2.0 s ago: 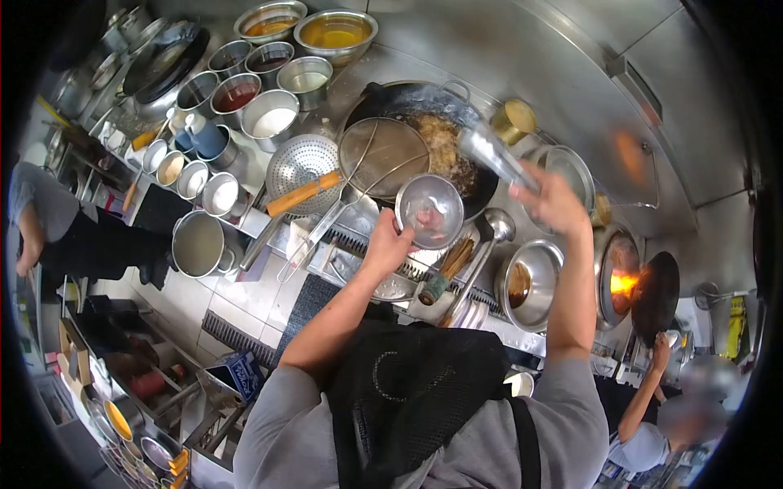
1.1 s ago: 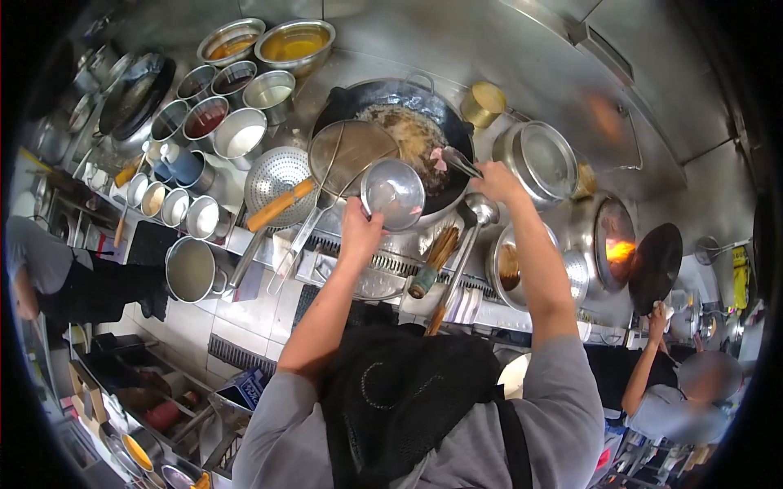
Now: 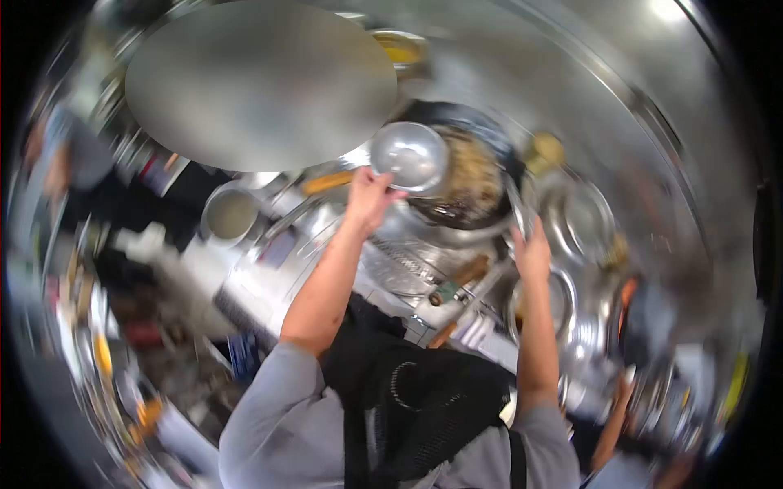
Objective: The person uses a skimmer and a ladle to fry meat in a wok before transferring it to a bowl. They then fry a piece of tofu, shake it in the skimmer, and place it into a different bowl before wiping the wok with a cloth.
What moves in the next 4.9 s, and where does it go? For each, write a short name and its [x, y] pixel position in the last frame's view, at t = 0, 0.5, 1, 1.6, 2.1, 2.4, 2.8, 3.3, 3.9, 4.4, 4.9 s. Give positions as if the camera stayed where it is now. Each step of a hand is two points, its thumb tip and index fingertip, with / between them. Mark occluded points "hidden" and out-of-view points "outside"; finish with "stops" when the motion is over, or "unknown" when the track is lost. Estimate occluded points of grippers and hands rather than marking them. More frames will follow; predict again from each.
small steel bowl: [409, 156] [186, 417] outside outside hidden hidden hidden hidden hidden hidden hidden
metal tongs: [520, 208] [378, 252] [276, 282] hidden hidden hidden hidden hidden hidden hidden hidden
perforated steel skimmer: [342, 168] [342, 168] [342, 168] [342, 168] [342, 168] [342, 168] [342, 167] [330, 162] [332, 86] [569, 187] [569, 191]
left hand: [392, 170]/[384, 171] [208, 411]/[206, 409] [224, 467]/[229, 465] [230, 413]/[232, 413] [286, 255]/[286, 248] [328, 247]/[327, 241] [282, 222]/[275, 216] [289, 223]/[286, 220] [273, 189]/[266, 156] [535, 193]/[559, 180] [513, 206]/[544, 183]
right hand: [516, 227]/[538, 212] [394, 311]/[396, 286] [273, 283]/[272, 282] [236, 286]/[236, 281] [422, 307]/[425, 294] [414, 312]/[413, 303] [369, 243]/[375, 237] [376, 263]/[378, 254] [420, 291]/[421, 281] [494, 343]/[492, 334] [506, 335]/[505, 326]

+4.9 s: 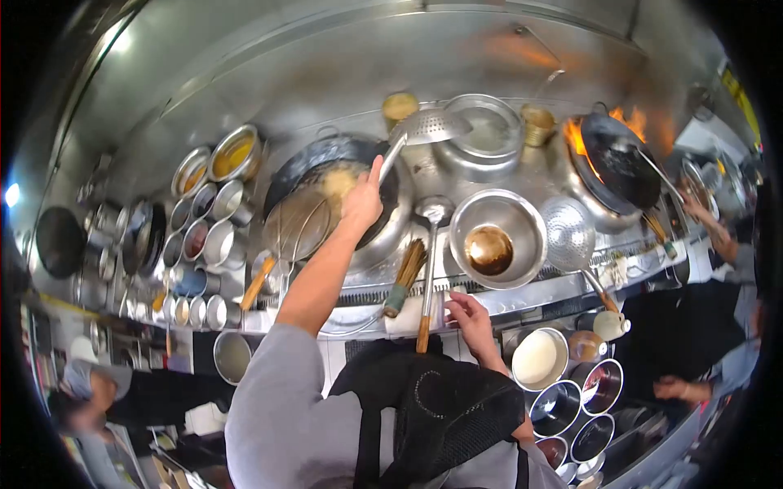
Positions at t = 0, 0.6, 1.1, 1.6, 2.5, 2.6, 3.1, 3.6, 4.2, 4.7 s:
perforated steel skimmer: [429, 127] [151, 299] [175, 313] [239, 234] [274, 219] [273, 220] [265, 217] [261, 223] [264, 221] [275, 215]
fine mesh skimmer: [296, 225] [296, 225] [298, 218] [330, 165] [342, 157] [341, 154] [356, 149] [330, 161] [330, 167] [355, 172]
left hand: [371, 196]/[375, 155] [207, 376]/[181, 365] [225, 385]/[200, 372] [251, 344]/[229, 319] [274, 329]/[253, 302] [273, 331]/[256, 304] [263, 320]/[243, 293] [264, 322]/[245, 294] [265, 325]/[249, 298] [271, 317]/[254, 293]
right hand: [452, 302]/[451, 293] [289, 310]/[299, 303] [301, 293]/[311, 282] [362, 232]/[365, 233] [371, 218]/[374, 217] [373, 220]/[374, 217] [379, 214]/[382, 208] [363, 226]/[367, 233] [363, 232]/[365, 230] [368, 236]/[370, 244]

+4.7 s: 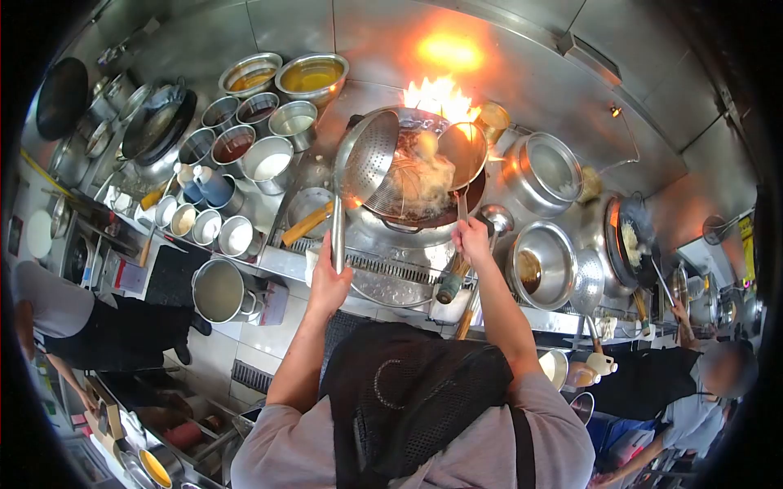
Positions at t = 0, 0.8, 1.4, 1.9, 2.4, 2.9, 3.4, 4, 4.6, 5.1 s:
perforated steel skimmer: [367, 158] [348, 156] [364, 147] [349, 151] [343, 160] [352, 159] [352, 159] [355, 155] [356, 153] [349, 146]
fine mesh skimmer: [459, 155] [427, 131] [439, 149] [446, 143] [457, 161] [439, 129] [432, 138] [453, 151] [434, 122] [415, 145]
left hand: [346, 267]/[328, 232] [334, 266]/[316, 229] [345, 254]/[327, 216] [333, 261]/[313, 220] [327, 270]/[309, 229] [333, 269]/[320, 229] [333, 270]/[317, 229] [337, 263]/[316, 223] [338, 261]/[319, 221] [334, 258]/[313, 215]
right hand: [460, 220]/[458, 228] [454, 198]/[455, 197] [462, 221]/[464, 219] [466, 230]/[468, 225] [455, 215]/[452, 216] [456, 214]/[458, 217] [458, 208]/[460, 208] [457, 208]/[456, 213] [453, 194]/[456, 198] [431, 239]/[438, 219]

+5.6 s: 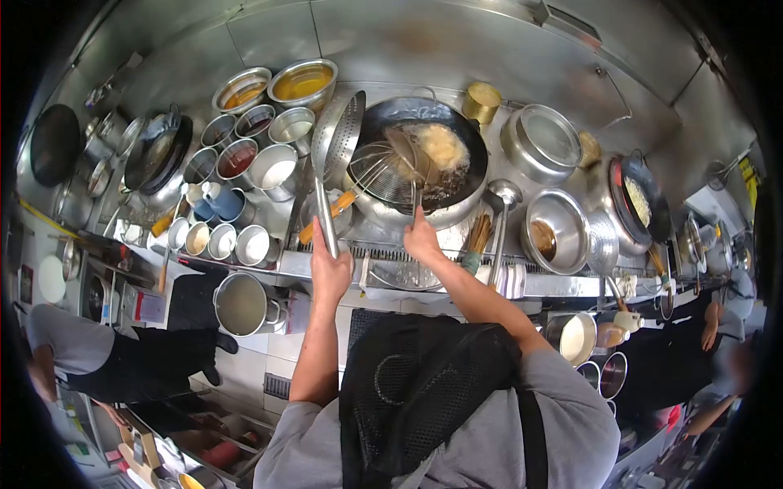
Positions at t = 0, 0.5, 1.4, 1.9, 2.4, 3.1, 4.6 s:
perforated steel skimmer: [339, 137] [347, 137] [393, 100] [449, 131] [410, 113] [407, 131] [423, 121]
fine mesh skimmer: [411, 156] [407, 162] [488, 130] [468, 141] [472, 116] [432, 79] [450, 101]
left hand: [342, 252]/[313, 214] [343, 253]/[317, 217] [370, 181]/[352, 146] [421, 167]/[408, 135] [412, 182]/[394, 158] [424, 190]/[414, 193] [439, 185]/[426, 168]
right hand: [409, 222]/[421, 203] [375, 232]/[388, 222] [492, 236]/[498, 212] [456, 210]/[459, 198] [477, 209]/[474, 196] [479, 213]/[473, 183] [484, 210]/[481, 186]

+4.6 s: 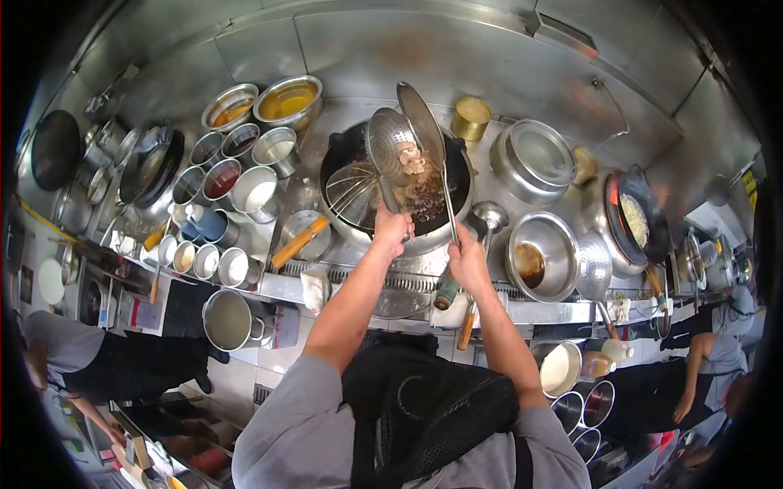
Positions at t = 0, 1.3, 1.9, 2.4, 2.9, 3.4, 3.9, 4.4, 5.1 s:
perforated steel skimmer: [395, 147] [381, 135] [380, 146] [377, 141] [368, 145] [374, 144] [389, 142] [376, 127] [368, 130]
fine mesh skimmer: [421, 126] [449, 151] [404, 109] [395, 127] [401, 111] [394, 125] [421, 135] [456, 140] [395, 172]
left hand: [410, 215]/[399, 196] [398, 202]/[379, 183] [399, 208]/[390, 204] [398, 207]/[387, 202] [394, 209]/[382, 198] [397, 208]/[386, 198] [405, 213]/[392, 189] [386, 217]/[357, 188] [354, 238]/[331, 198]
right hand: [455, 243]/[453, 216] [449, 237]/[451, 230] [450, 226]/[448, 201] [441, 236]/[434, 214] [441, 236]/[437, 211] [434, 232]/[432, 209] [445, 242]/[448, 218] [478, 258]/[481, 234] [425, 278]/[427, 254]

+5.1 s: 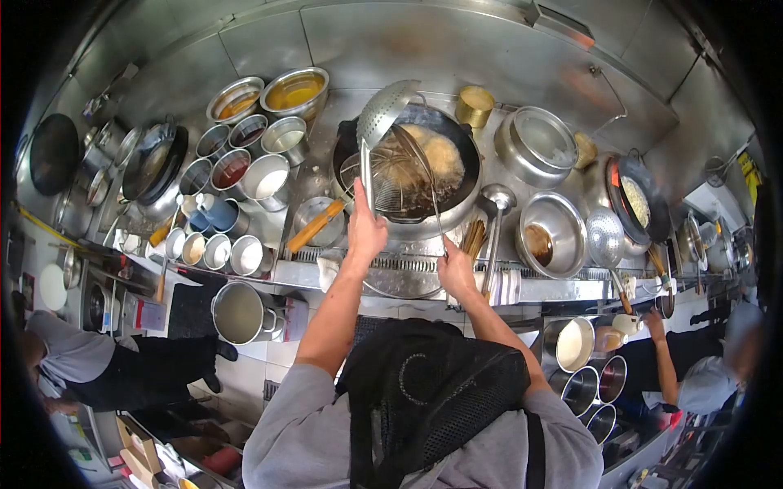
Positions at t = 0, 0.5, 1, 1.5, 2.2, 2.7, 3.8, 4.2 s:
perforated steel skimmer: [387, 111] [368, 108] [371, 97] [417, 113] [394, 111] [382, 116] [387, 127] [385, 100]
fine mesh skimmer: [412, 152] [437, 133] [422, 127] [471, 150] [463, 115] [463, 104] [444, 95] [427, 158]
left hand: [375, 216]/[352, 177] [365, 207]/[339, 171] [366, 196]/[339, 159] [406, 178]/[387, 149] [407, 178]/[394, 157] [386, 173]/[382, 177] [387, 183]/[385, 186] [380, 150]/[385, 154]
right hand: [445, 254]/[446, 230] [461, 242]/[464, 221] [440, 198]/[435, 188] [471, 228]/[468, 221] [459, 203]/[461, 197] [487, 213]/[486, 195] [464, 215]/[464, 191] [416, 240]/[432, 217]

